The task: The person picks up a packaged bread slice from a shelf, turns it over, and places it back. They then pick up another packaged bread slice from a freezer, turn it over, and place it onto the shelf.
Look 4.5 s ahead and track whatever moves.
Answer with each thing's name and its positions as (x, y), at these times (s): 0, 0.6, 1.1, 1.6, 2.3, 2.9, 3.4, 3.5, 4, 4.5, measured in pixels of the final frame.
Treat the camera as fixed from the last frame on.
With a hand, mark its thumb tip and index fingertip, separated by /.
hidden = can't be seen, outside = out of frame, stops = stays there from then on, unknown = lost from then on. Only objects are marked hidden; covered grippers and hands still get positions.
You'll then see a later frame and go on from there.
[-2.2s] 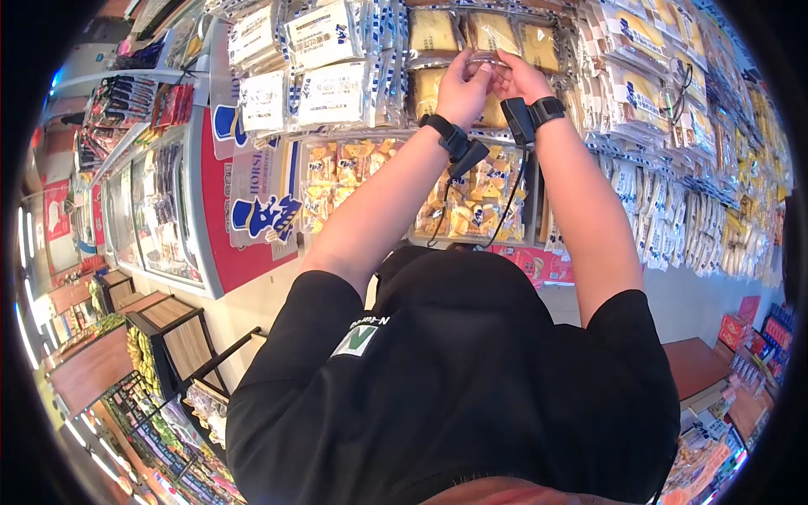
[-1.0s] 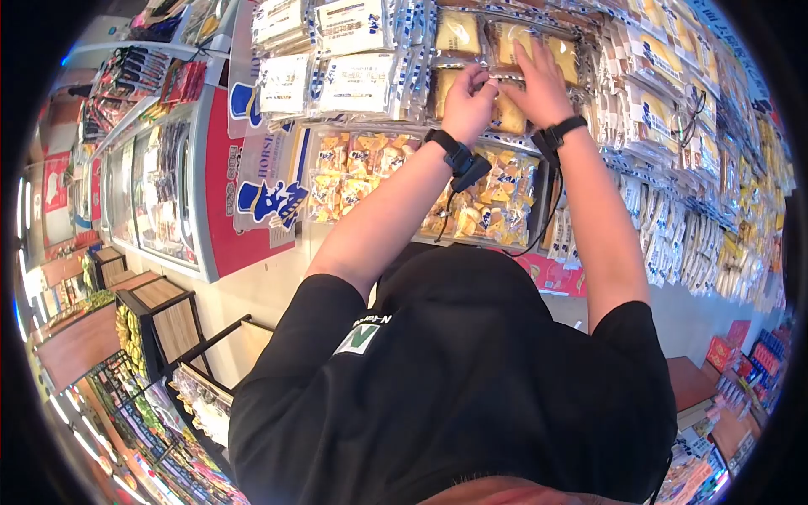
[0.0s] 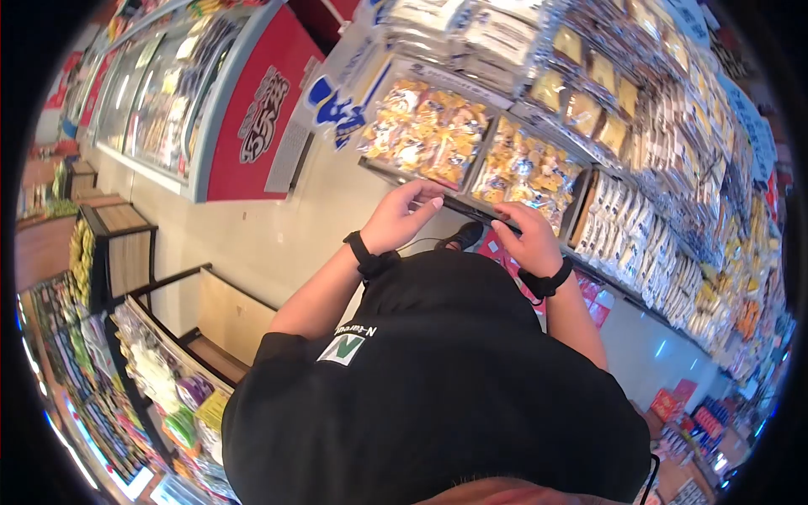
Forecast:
packaged yellow bread slice: hidden hidden (185, 86) (185, 86) (185, 86) (185, 86) (190, 82) (191, 80) (187, 87) (211, 99)
left hand: (438, 204)/(441, 191) (274, 265)/(278, 256) (228, 279)/(234, 275) (184, 219)/(191, 215) (166, 133)/(171, 131) (162, 92)/(164, 93) (162, 91)/(167, 92) (162, 91)/(168, 93) (152, 101)/(157, 98) (176, 104)/(180, 106)
right hand: (501, 223)/(502, 208) (323, 260)/(319, 246) (247, 237)/(247, 225) (194, 173)/(197, 166) (206, 118)/(214, 111) (186, 90)/(192, 91) (183, 87)/(187, 92) (182, 86)/(186, 90) (179, 90)/(183, 92) (206, 98)/(208, 101)

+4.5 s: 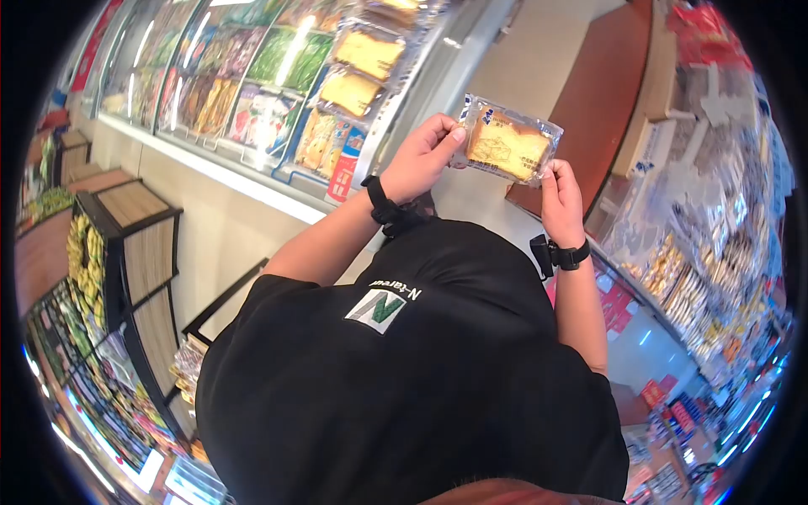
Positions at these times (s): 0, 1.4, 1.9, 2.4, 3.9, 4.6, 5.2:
packaged yellow bread slice: (508, 146) (609, 384) (642, 375) (669, 333) (702, 230) (707, 237) (706, 239)
left hand: (460, 134)/(463, 139) (629, 378)/(625, 375) (662, 364)/(659, 362) (683, 330)/(683, 316) (701, 249)/(694, 234) (701, 250)/(694, 238) (695, 250)/(689, 247)
right hand: (544, 169)/(541, 173) (603, 404)/(602, 402) (628, 390)/(628, 386) (664, 356)/(664, 346) (709, 244)/(707, 236) (710, 256)/(718, 247) (704, 272)/(714, 262)

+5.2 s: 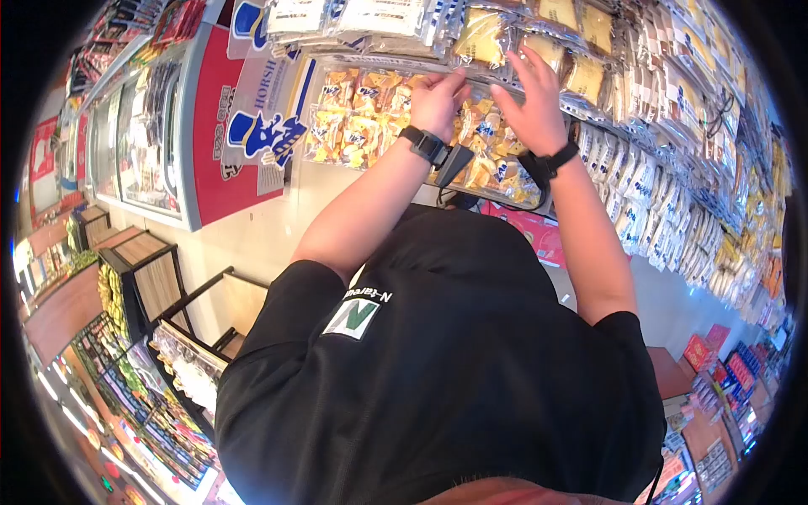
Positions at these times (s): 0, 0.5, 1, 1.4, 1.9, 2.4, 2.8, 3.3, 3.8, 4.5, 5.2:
left hand: (456, 70)/(448, 74) (381, 160)/(383, 160) (277, 231)/(280, 226) (243, 287)/(247, 284) (236, 308)/(240, 305) (200, 273)/(204, 270) (165, 217)/(170, 215) (142, 174)/(144, 172) (135, 147)/(135, 145) (137, 146)/(142, 145) (139, 150)/(143, 150)
right hand: (499, 89)/(509, 56) (527, 176)/(535, 155) (341, 239)/(340, 221) (267, 273)/(263, 261) (229, 277)/(227, 268) (185, 231)/(186, 221) (168, 195)/(170, 185) (178, 155)/(185, 146) (156, 141)/(163, 138) stops

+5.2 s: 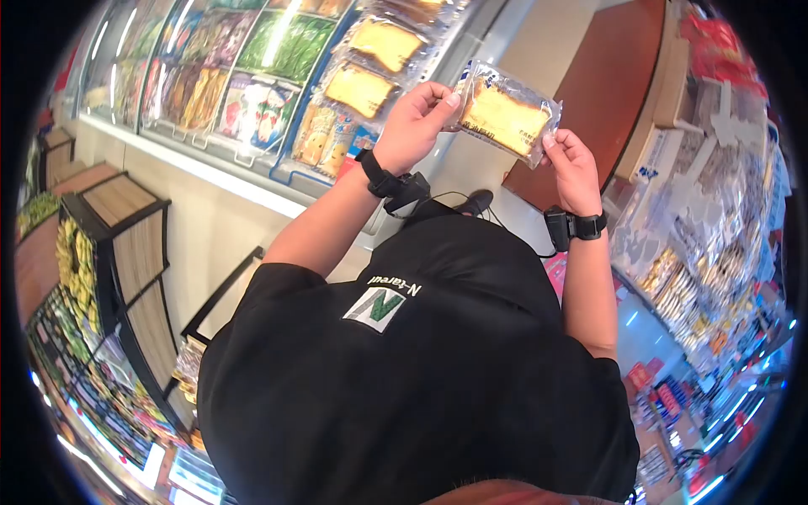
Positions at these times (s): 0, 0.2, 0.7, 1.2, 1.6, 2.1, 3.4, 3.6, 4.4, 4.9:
packaged yellow bread slice: (504, 117) (544, 154) (606, 311) (593, 373) (590, 388) (598, 392) (671, 328) (682, 317) (699, 261) (702, 255)
left hand: (454, 98)/(456, 104) (505, 122)/(504, 126) (611, 293)/(605, 291) (608, 361)/(602, 359) (606, 375)/(603, 373) (614, 380)/(610, 379) (684, 316)/(679, 315) (694, 303)/(690, 301) (693, 273)/(690, 268) (696, 263)/(689, 257)
right hand: (547, 139)/(544, 142) (578, 183)/(575, 188) (604, 334)/(602, 327) (591, 386)/(587, 388) (582, 403)/(578, 403) (581, 403)/(580, 403) (668, 334)/(670, 330) (683, 323)/(683, 313) (699, 268)/(697, 261) (703, 266)/(705, 258)

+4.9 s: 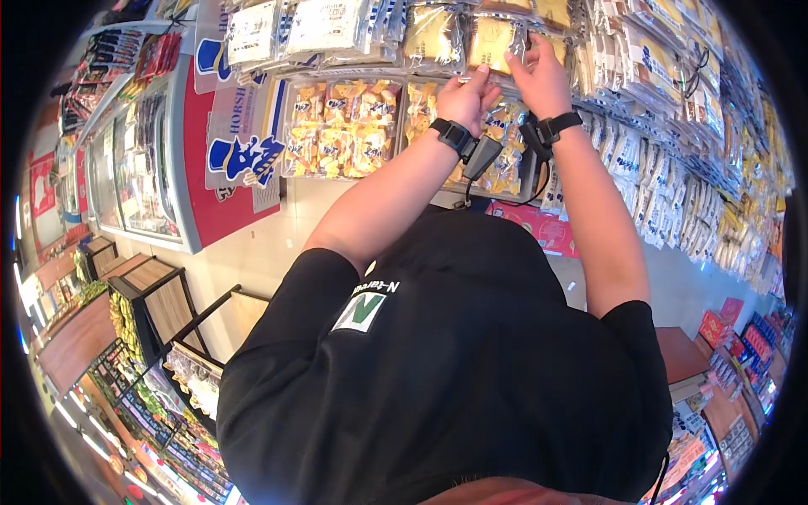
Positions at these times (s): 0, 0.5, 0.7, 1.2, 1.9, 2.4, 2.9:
left hand: (482, 67)/(477, 72) (478, 62)/(474, 70) (478, 63)/(470, 70) (476, 98)/(472, 99) (391, 204)/(392, 199) (291, 282)/(295, 276) (265, 323)/(268, 317)
right hand: (507, 56)/(527, 45) (493, 62)/(500, 32) (493, 71)/(500, 37) (547, 153)/(563, 123) (486, 218)/(486, 200) (353, 278)/(352, 262) (283, 304)/(280, 291)

